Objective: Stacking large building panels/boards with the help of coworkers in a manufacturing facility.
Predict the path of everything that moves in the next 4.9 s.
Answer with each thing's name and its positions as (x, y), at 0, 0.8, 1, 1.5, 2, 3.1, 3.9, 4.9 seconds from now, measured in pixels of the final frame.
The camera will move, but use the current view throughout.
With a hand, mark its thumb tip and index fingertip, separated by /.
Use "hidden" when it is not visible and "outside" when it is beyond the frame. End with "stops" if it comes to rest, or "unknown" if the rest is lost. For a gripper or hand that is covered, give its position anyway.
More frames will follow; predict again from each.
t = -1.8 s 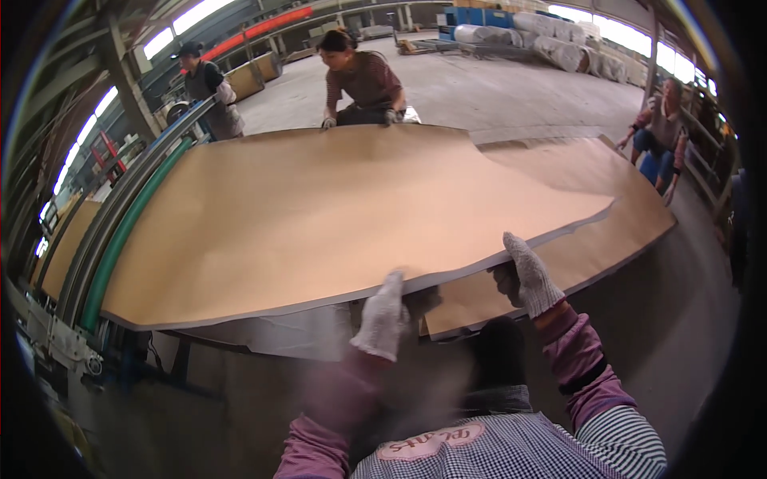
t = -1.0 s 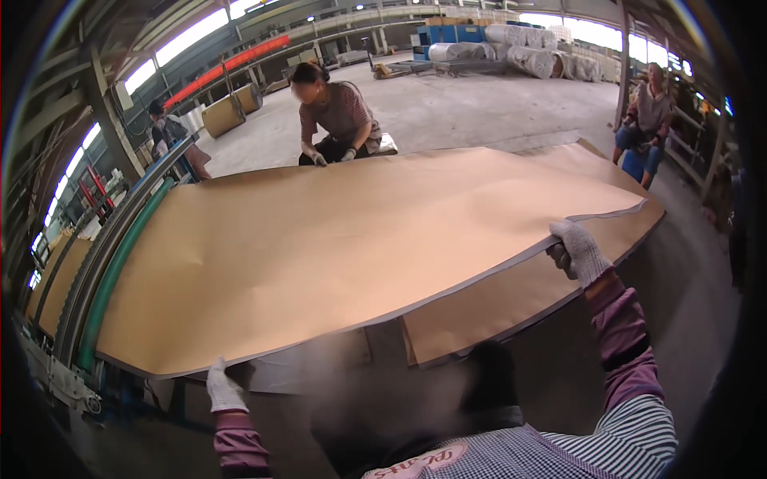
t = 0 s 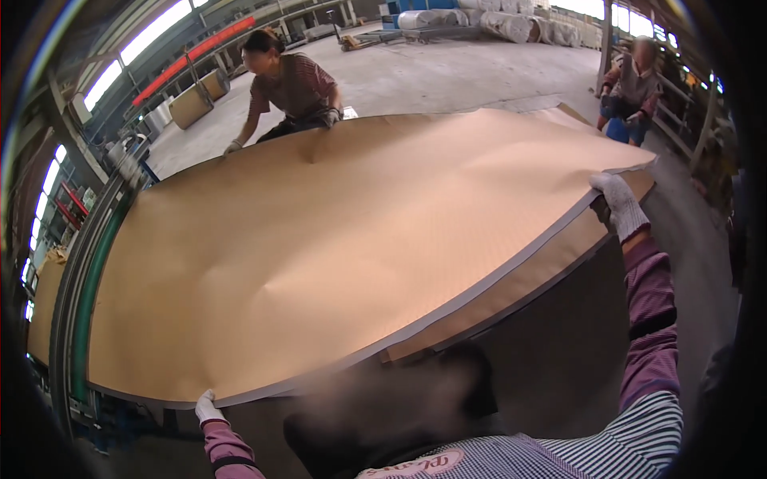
large tan sheet with grey edge: (342, 239) (441, 231) (447, 232) (448, 224) (418, 219) stops
large tan sheet with grey edge: hidden hidden (159, 291) (159, 291) (159, 291) (134, 283) (171, 283) (261, 251)
left hand: (207, 392)/(208, 393) (380, 340)/(391, 339) (365, 393)/(364, 389) (402, 373)/(403, 374) (279, 383)/(282, 390) (161, 344)/(183, 349) (282, 357)/(308, 349) (351, 345)/(372, 345)
right hand: (592, 171)/(593, 177) (507, 268)/(505, 272) (561, 264)/(556, 267) (518, 310)/(516, 311) (554, 320)/(559, 316) (295, 388)/(296, 387) (333, 302)/(329, 320) (496, 279)/(479, 296)

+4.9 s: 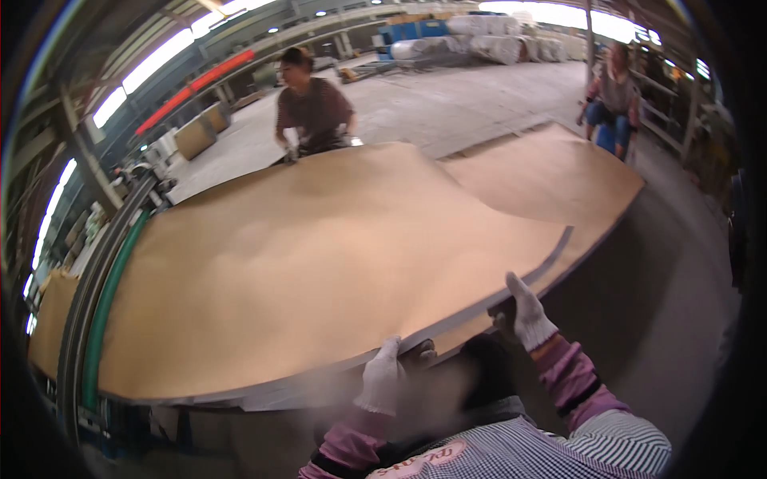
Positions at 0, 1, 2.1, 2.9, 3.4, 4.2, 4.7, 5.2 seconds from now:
large tan sheet with grey edge: (306, 263) (288, 267) (394, 255) (475, 245) (475, 239) (499, 220) stops
large tan sheet with grey edge: hidden hidden hidden (142, 289) (142, 289) (142, 289) (196, 314) (232, 274)
left hand: (395, 337)/(412, 336) (216, 390)/(219, 385) (254, 396)/(256, 395) (383, 406)/(380, 403) (425, 374)/(422, 369) (242, 458)/(251, 456) (208, 370)/(218, 370) (254, 363)/(276, 372)
right hand: (510, 273)/(497, 290) (556, 201)/(557, 206) (620, 175)/(620, 181) (569, 266)/(564, 269) (540, 303)/(533, 309) (553, 310)/(556, 314) (392, 375)/(397, 375) (441, 372)/(432, 369)

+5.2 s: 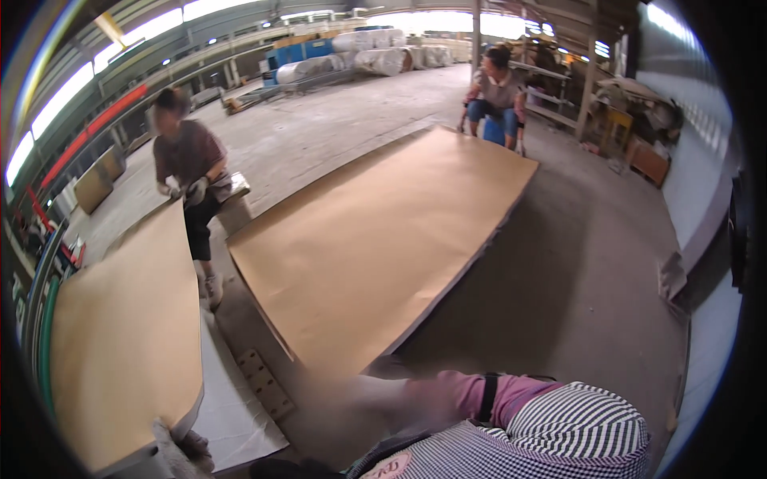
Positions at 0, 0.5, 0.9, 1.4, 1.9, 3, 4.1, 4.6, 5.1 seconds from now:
large tan sheet with grey edge: (126, 335) (148, 351) (169, 337) (183, 344) (139, 359) (202, 328) (270, 300) (320, 281) (293, 297)
left hand: (156, 421)/(177, 427) (249, 373)/(271, 374) (195, 427)/(213, 425) (219, 420)/(244, 413) (200, 425)/(212, 420) (136, 454)/(138, 452) (272, 418)/(283, 424) (302, 444)/(302, 445) (257, 457)/(266, 459)
right hand: (331, 405)/(326, 402) (275, 376)/(265, 387) (298, 348)/(306, 365) (274, 377)/(283, 385) (270, 353)/(275, 374) (376, 269)/(374, 279) (369, 340)/(370, 344) (396, 350)/(395, 351) (408, 362)/(406, 366)

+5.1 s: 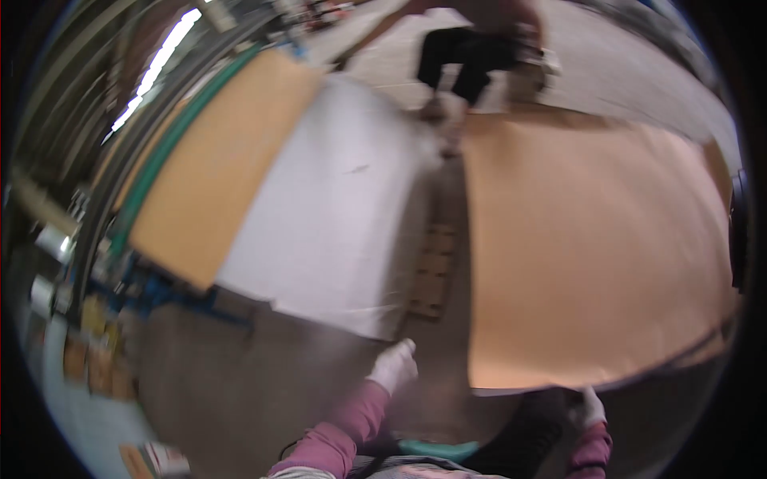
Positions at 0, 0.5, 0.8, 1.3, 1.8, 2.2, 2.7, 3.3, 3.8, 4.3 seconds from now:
large tan sheet with grey edge: (593, 245) (636, 249) stops
large tan sheet with grey edge: (222, 168) (174, 211) (187, 189) (183, 218) (236, 236) (370, 281) (375, 193) (339, 184) (383, 189) (440, 211)
left hand: (395, 348)/(400, 353) (236, 293)/(244, 288) (224, 274)/(238, 265) (251, 293)/(269, 286) (277, 312)/(312, 311) (256, 288)/(279, 292) (269, 320)/(306, 318) (353, 328)/(359, 309) (290, 283)/(314, 277) (232, 263)/(240, 261)
right hand: (585, 391)/(580, 391) (606, 425)/(604, 433) (557, 432)/(553, 427) (457, 441)/(459, 417) (386, 362)/(397, 359) (502, 378)/(475, 366) (582, 384)/(558, 379) (521, 364)/(496, 354) (554, 348)/(533, 362) (656, 341)/(640, 360)

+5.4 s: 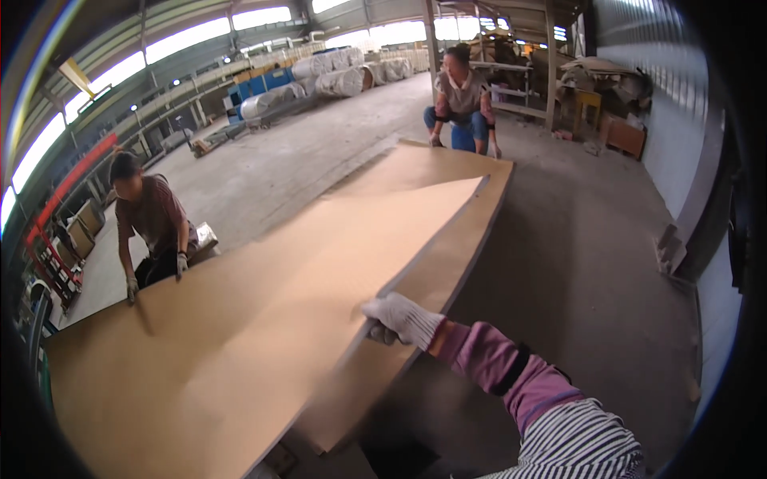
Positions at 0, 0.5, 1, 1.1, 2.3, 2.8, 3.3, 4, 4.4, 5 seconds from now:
large tan sheet with grey edge: (246, 335) (296, 331) (347, 315) (360, 320) (346, 291) (320, 306) (344, 285) stops
large tan sheet with grey edge: hidden hidden hidden hidden hidden (108, 459) (96, 442) (123, 415) (141, 413) (113, 439)
right hand: (364, 307)/(369, 324) (471, 252)/(457, 252) (432, 300)/(430, 305) (427, 325)/(424, 329) (386, 376)/(392, 379) (311, 423)/(323, 422) outside (204, 466)/(208, 457) (191, 450)/(210, 459) (181, 443)/(187, 455)

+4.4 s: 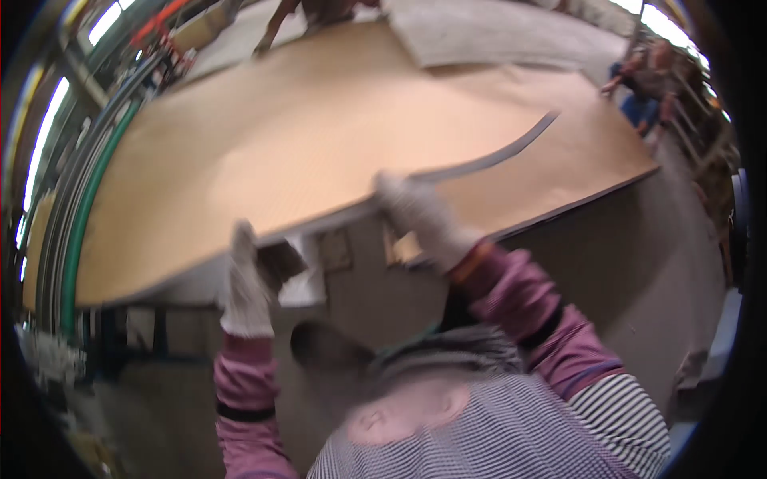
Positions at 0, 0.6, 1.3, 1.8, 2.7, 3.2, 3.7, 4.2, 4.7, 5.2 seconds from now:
large tan sheet with grey edge: (282, 150) (222, 170) (248, 151) (277, 143) (326, 144) (425, 151) (434, 167) (445, 168) (453, 162) (444, 142)
large tan sheet with grey edge: hidden hidden hidden hidden hidden hidden (149, 165) (149, 165) (149, 165) (180, 210)
left hand: (242, 237)/(272, 241) (230, 242)/(264, 243) (159, 276)/(167, 272) (157, 284)/(163, 282) (187, 306)/(187, 309) (410, 238)/(415, 253) (359, 271)/(365, 276) (391, 266)/(391, 270) (395, 261)/(393, 266) (271, 308)/(262, 320)
right hand: (371, 187)/(377, 207) (363, 175)/(352, 194) (396, 161)/(399, 186) (455, 143)/(465, 162) (530, 149)/(530, 158) (499, 193)/(475, 194) (514, 220)/(514, 224) (511, 233)/(508, 240) (490, 240)/(494, 242) (512, 232)/(519, 242)

